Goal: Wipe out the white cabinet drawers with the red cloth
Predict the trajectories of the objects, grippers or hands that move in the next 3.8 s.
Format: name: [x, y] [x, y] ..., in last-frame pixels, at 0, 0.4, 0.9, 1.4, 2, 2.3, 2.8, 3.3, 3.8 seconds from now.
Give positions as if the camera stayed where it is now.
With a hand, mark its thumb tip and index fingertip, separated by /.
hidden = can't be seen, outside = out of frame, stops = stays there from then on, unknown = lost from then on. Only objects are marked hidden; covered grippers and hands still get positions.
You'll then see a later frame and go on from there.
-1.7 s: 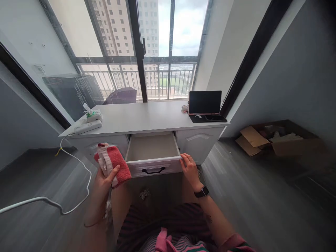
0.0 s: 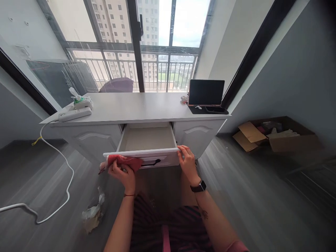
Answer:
red cloth: [125, 163] [124, 161] [147, 158] [158, 158] [168, 158] [157, 164] [122, 160] [167, 149] [125, 152]
left hand: [125, 165]/[117, 160] [132, 162]/[115, 157] [153, 158]/[135, 155] unknown

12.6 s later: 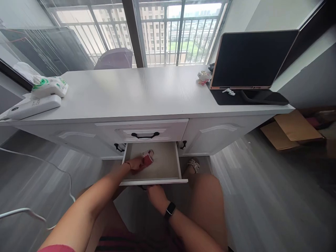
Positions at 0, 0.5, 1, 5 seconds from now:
red cloth: hidden [144, 171] [145, 163] [122, 171]
white drawer with black handle: [152, 167] [151, 166] [149, 167] [149, 157]
right hand: [150, 190]/[147, 191] [156, 196]/[151, 194] [173, 180]/[171, 179] [172, 157]/[174, 163]

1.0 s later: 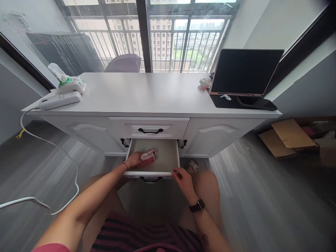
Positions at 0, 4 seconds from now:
red cloth: [148, 157] [126, 163]
white drawer with black handle: [152, 160] [152, 152]
left hand: [145, 161]/[143, 159] [132, 163]/[128, 163]
right hand: [173, 172]/[171, 172] [173, 152]/[174, 159]

